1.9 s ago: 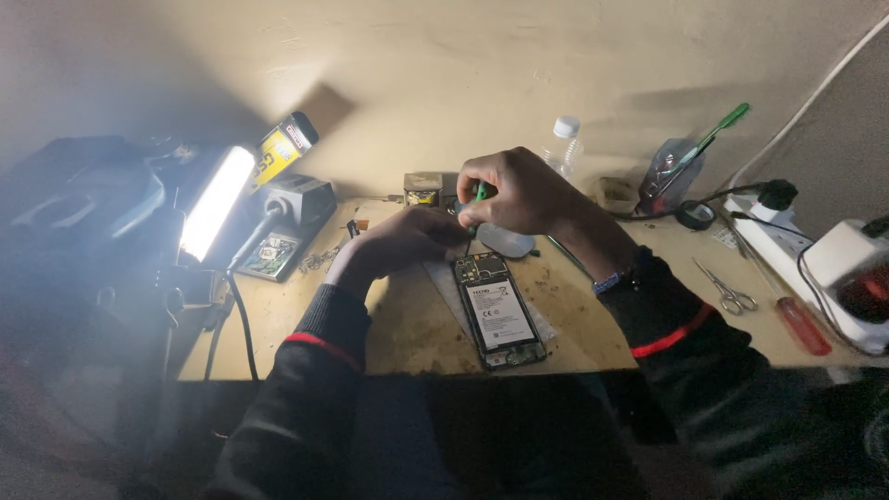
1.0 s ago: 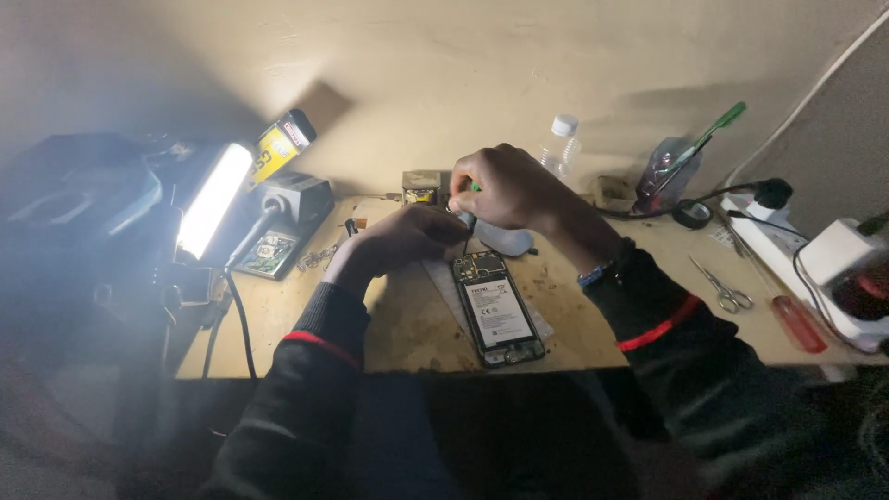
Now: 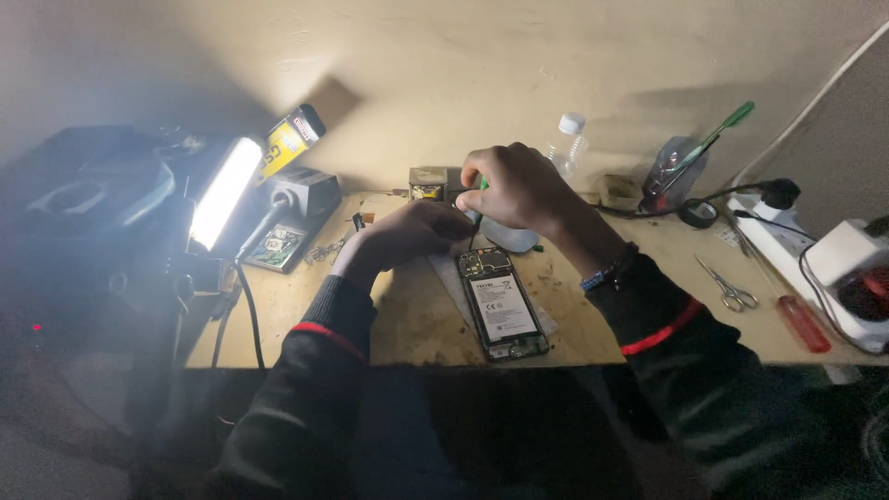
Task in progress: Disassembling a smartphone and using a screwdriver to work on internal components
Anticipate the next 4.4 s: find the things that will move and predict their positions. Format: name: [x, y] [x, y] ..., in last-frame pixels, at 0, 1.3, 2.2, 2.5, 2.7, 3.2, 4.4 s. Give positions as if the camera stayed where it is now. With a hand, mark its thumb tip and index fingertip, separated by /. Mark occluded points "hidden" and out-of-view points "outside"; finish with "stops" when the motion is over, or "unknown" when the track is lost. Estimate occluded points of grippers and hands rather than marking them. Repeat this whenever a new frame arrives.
green precision screwdriver: [476, 217] [612, 194] [520, 199] [512, 202] [513, 202] [513, 200] [509, 207]
left hand: [454, 252]/[473, 231] [456, 252]/[473, 231] [463, 246]/[474, 228] [464, 244]/[472, 229] [465, 245]/[471, 230] [476, 239]/[476, 224] [473, 239]/[473, 230]
right hand: [466, 195]/[463, 184] [603, 185]/[605, 164] [515, 183]/[534, 164] [510, 188]/[529, 176] [514, 186]/[534, 175] [514, 185]/[533, 175] [506, 194]/[525, 181]

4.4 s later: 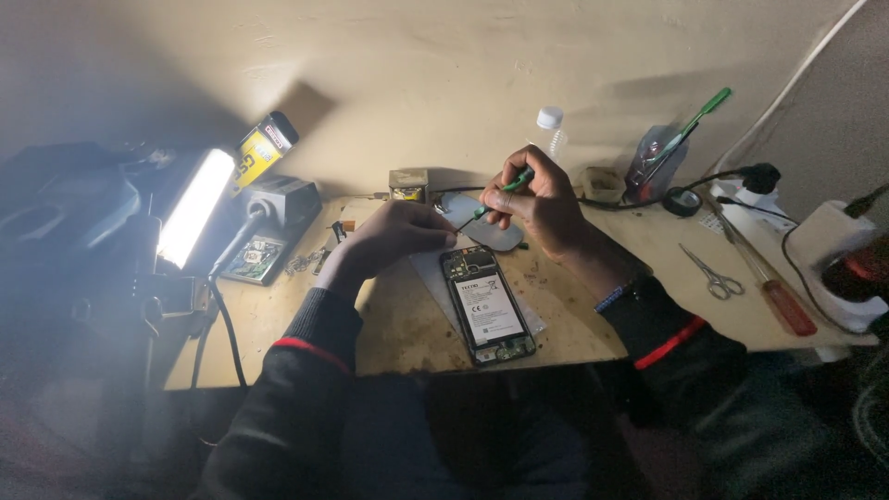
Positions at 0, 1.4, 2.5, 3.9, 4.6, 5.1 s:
right hand: [486, 193]/[505, 178] [466, 205]/[464, 145] [474, 207]/[474, 160] [471, 215]/[469, 169] stops

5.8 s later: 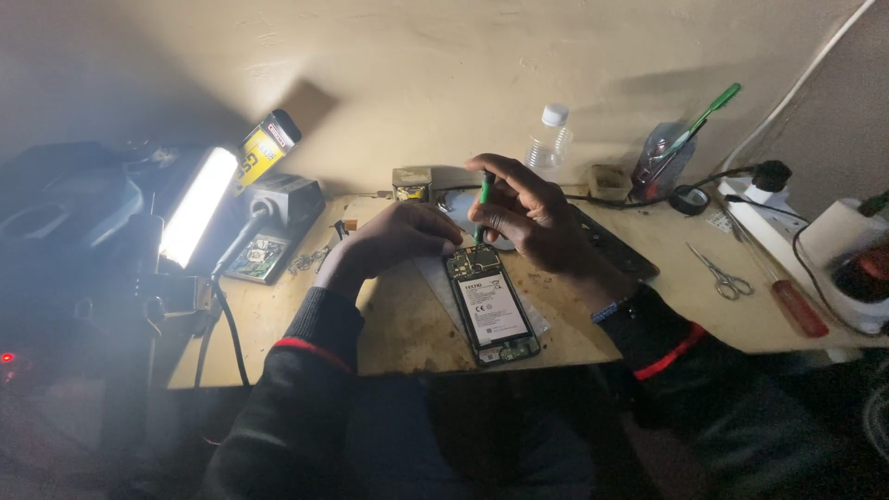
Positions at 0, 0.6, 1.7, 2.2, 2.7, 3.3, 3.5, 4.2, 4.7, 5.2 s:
green precision screwdriver: [482, 217] [478, 218] [474, 223] [470, 224] [468, 226] [484, 214] [523, 175] [614, 136] [589, 144] [504, 194]
right hand: [475, 213]/[470, 170] [472, 219]/[465, 173] [468, 221]/[456, 174] [466, 229]/[452, 178] [463, 228]/[449, 178] [476, 207]/[471, 156] [522, 157]/[534, 108] [629, 107]/[643, 81] [601, 117]/[615, 95] [502, 177]/[522, 154]

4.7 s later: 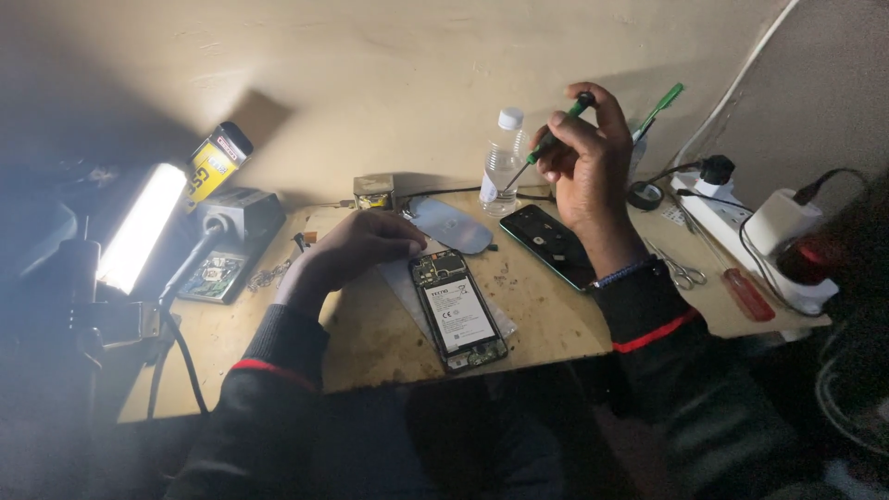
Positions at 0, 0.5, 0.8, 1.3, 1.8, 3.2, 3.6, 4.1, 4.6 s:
green precision screwdriver: [543, 146] [465, 198] [460, 200] [489, 178] [535, 153] [465, 215] [465, 215] [463, 218] [443, 227]
right hand: [553, 119]/[565, 97] [461, 181]/[480, 157] [460, 183]/[479, 163] [494, 153]/[514, 134] [555, 122]/[580, 111] [459, 200]/[474, 180] [457, 201]/[473, 182] [456, 204]/[469, 185] [440, 223]/[428, 201]

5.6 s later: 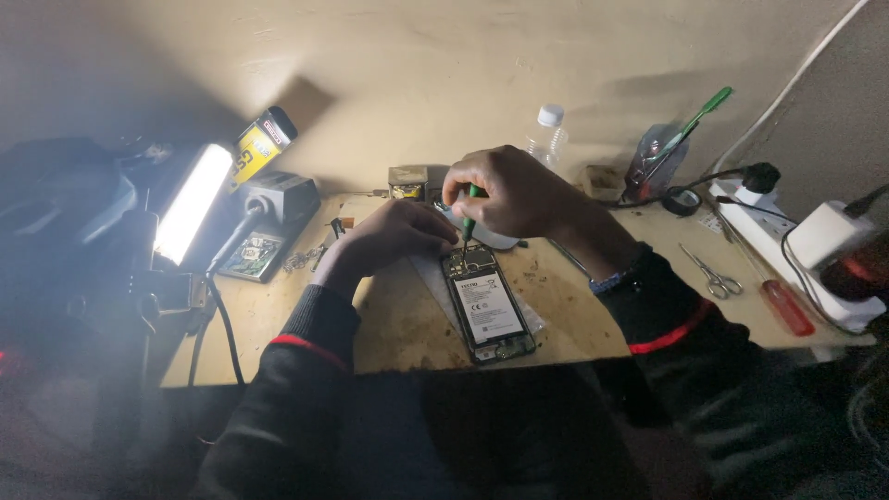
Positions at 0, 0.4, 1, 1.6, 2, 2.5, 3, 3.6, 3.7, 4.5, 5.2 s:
green precision screwdriver: [469, 222] [471, 219] [469, 219] [488, 203] [491, 197] [487, 197] [490, 188] [490, 187] [490, 187] [488, 190] [485, 193]
left hand: [451, 253]/[455, 238] [451, 253]/[457, 238] [451, 251]/[457, 237] [450, 250]/[456, 238] [456, 246]/[458, 238] [457, 241]/[457, 234] [455, 230]/[457, 218] [454, 231]/[454, 220] [454, 230]/[454, 219] [457, 232]/[457, 222] [459, 239]/[457, 226]
right hand: [455, 204]/[451, 207] [455, 199]/[461, 200] [457, 209]/[455, 190] [481, 200]/[479, 173] [483, 189]/[494, 165] [480, 191]/[492, 169] [485, 179]/[502, 159] [483, 183]/[500, 150] [482, 184]/[499, 152] [481, 191]/[494, 159] [482, 194]/[490, 163]

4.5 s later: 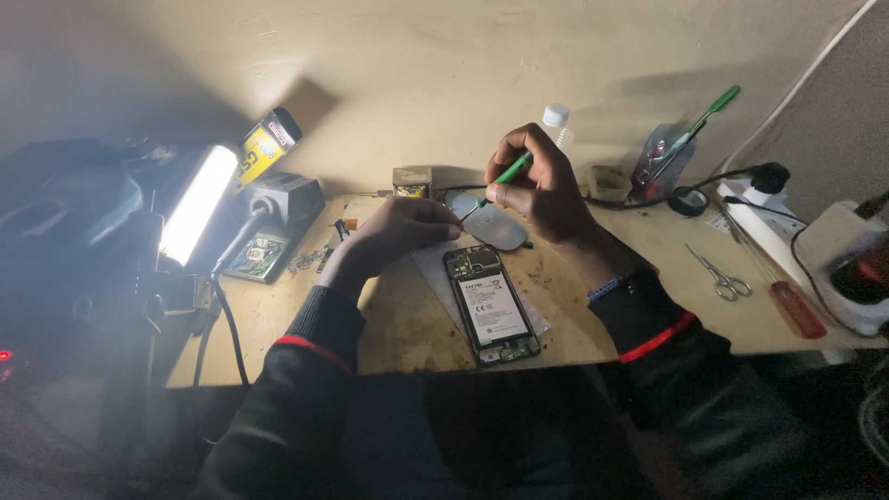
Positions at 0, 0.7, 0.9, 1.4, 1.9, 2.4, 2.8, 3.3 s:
green precision screwdriver: [493, 190] [491, 194] [494, 192] [489, 213] [483, 217] [474, 218] [471, 223] [468, 223]
left hand: [462, 233]/[462, 222] [464, 240]/[462, 226] [458, 243]/[461, 229] [460, 252]/[465, 239] stops
right hand: [486, 192]/[499, 159] [487, 195]/[495, 163] [490, 191]/[499, 149] [482, 210]/[482, 167] [475, 217]/[468, 178] [464, 203]/[451, 186] [459, 200]/[454, 201] [459, 208]/[447, 196]

